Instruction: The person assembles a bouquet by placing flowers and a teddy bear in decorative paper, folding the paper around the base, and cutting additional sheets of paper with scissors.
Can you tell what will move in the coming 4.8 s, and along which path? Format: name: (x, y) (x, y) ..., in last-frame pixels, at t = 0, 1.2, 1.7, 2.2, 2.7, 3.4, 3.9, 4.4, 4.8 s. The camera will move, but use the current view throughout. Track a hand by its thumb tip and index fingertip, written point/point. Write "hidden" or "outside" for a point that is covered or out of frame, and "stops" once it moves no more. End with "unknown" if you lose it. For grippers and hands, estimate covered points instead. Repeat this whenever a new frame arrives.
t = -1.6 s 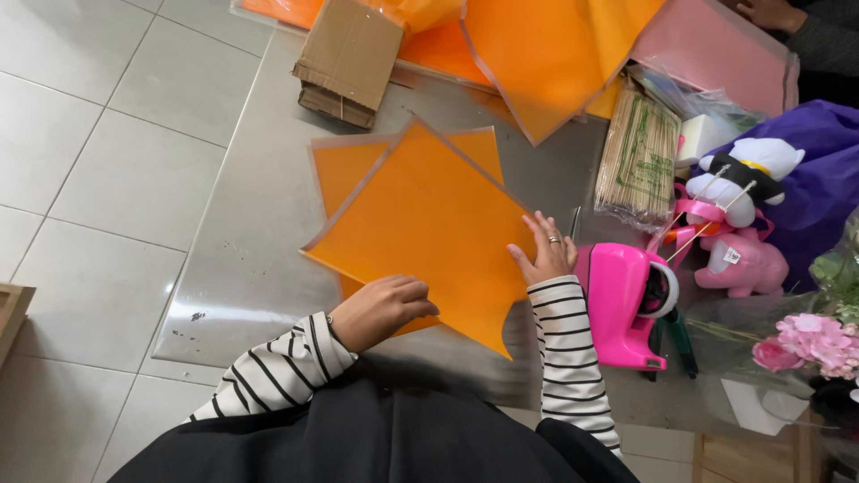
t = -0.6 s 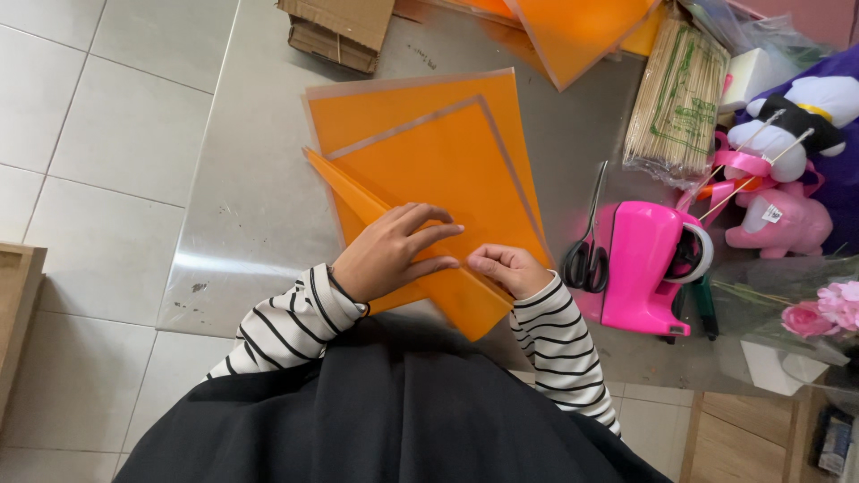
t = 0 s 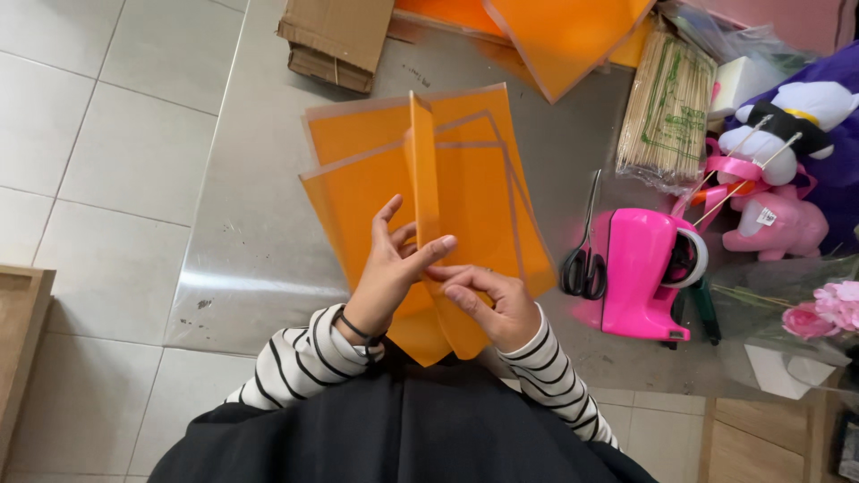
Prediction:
orange wrapping paper sheet: (450, 228) (441, 168) (495, 208) (458, 212) (450, 180) (448, 177) (459, 174) (408, 138) (399, 172)
left hand: (445, 250)/(405, 207) (329, 156)/(319, 127) (437, 204)/(497, 230) (446, 233)/(440, 219) (458, 232)/(447, 210) (465, 232)/(450, 210) (462, 232)/(448, 212) (418, 189)/(400, 167) (404, 184)/(387, 169)
right hand: (450, 293)/(438, 299) (561, 240)/(545, 237) (532, 255)/(500, 240) (503, 243)/(507, 238) (458, 274)/(461, 253) (478, 266)/(509, 228) (475, 272)/(519, 232) (476, 273)/(490, 250) (471, 281)/(475, 274)

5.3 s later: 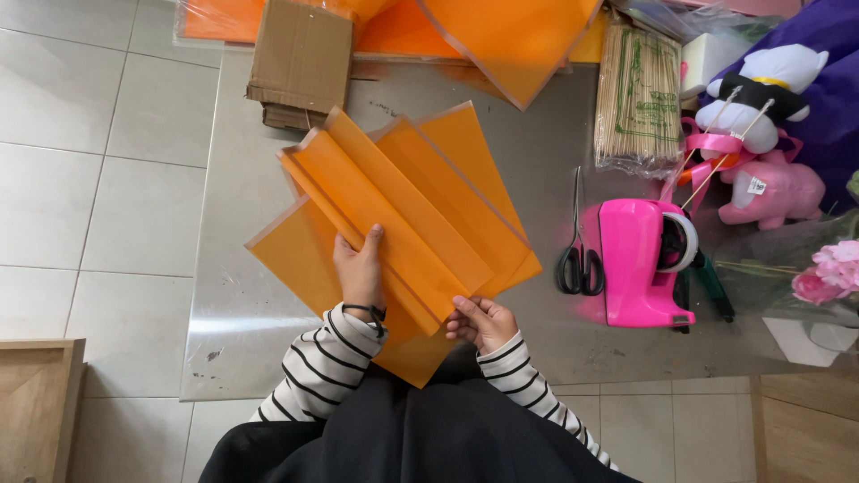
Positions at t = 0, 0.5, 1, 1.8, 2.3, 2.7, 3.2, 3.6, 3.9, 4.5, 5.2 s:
orange wrapping paper sheet: (387, 221) (387, 225) (411, 222) (453, 214) (473, 202) (484, 160) (454, 141) (436, 149) (442, 157) (482, 196) (145, 200)
left hand: (383, 232)/(365, 226) (441, 291)/(420, 281) (452, 299)/(439, 283) (484, 291)/(470, 278) (504, 281)/(488, 264) (531, 276)/(507, 250) (539, 303)/(520, 276) (536, 316)/(519, 286) (532, 306)/(516, 275) (527, 301)/(505, 270) (283, 262)/(246, 234)
right hand: (459, 304)/(461, 314) (461, 317)/(461, 324) (680, 312)/(680, 308) (676, 314)/(709, 295) (657, 336)/(667, 320) (613, 352)/(657, 336) (552, 335)/(606, 315) (537, 338)/(538, 322) (527, 344)/(531, 331) (533, 352)/(540, 318) (428, 149)/(416, 143)

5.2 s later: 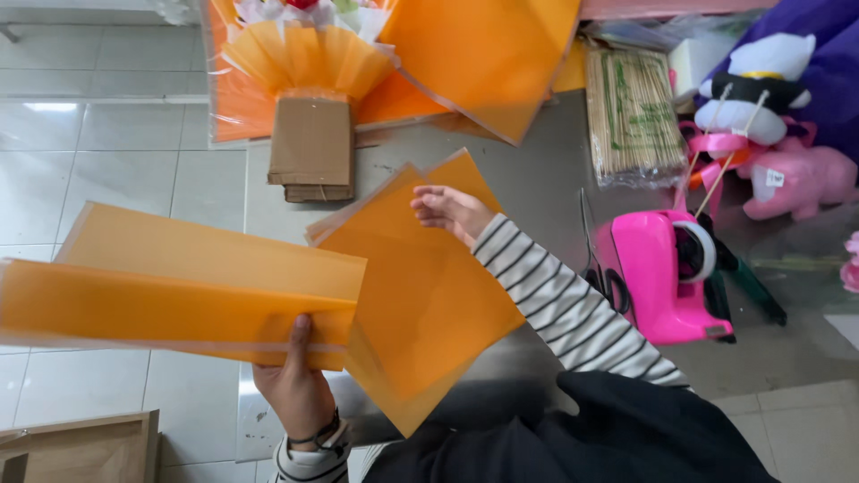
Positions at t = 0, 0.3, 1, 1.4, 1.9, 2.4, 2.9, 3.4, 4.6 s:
orange wrapping paper sheet: (188, 288) (162, 319) (124, 254) (263, 167) (302, 177) (323, 256) (311, 304) (320, 310) (328, 338)
teddy bear bouquet with cardboard base: (311, 81) (303, 68) (353, 69) (516, 106) (574, 134) (617, 147) (621, 148) (613, 150) (620, 165)
left hand: (303, 325)/(272, 304) (274, 344)/(247, 333) (280, 286)/(261, 286) (417, 279)/(395, 276) (444, 307)/(448, 335) (443, 326)/(455, 277) (469, 325)/(479, 291) (469, 321)/(481, 290) (410, 292)/(397, 264)
right hand: (427, 203)/(418, 198) (332, 125)/(350, 140) (440, 224)/(432, 194) (518, 303)/(527, 258) (542, 328)/(555, 280) (539, 327)/(570, 270) (539, 336)/(566, 277) (547, 339)/(574, 275) (538, 340)/(549, 283)

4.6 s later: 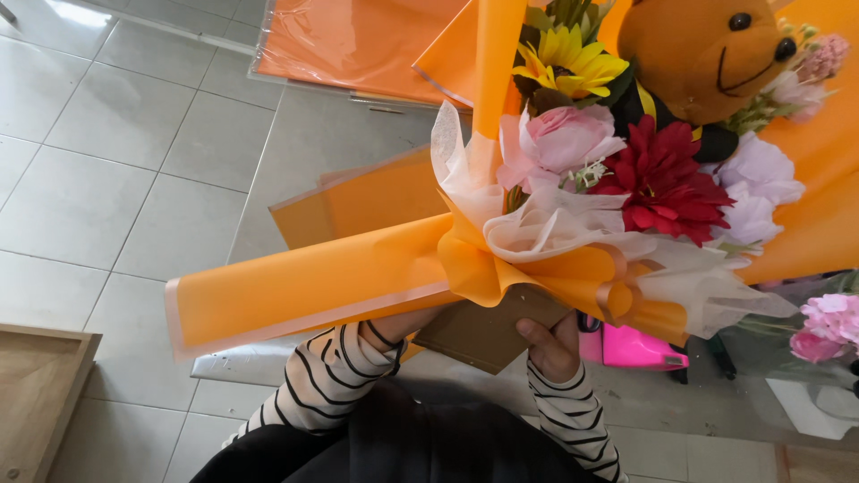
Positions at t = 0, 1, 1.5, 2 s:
orange wrapping paper sheet: (315, 288) (468, 279) (564, 260) (572, 207)
teddy bear bouquet with cardboard base: (638, 174) (595, 132) (570, 114) (555, 135)
left hand: (406, 264)/(400, 236) (475, 234)/(450, 192) (449, 215)/(438, 188) (435, 225)/(425, 186)
right hand: (521, 328)/(545, 275) (546, 280)/(526, 247) (614, 286)/(632, 283) (708, 236)/(734, 237)

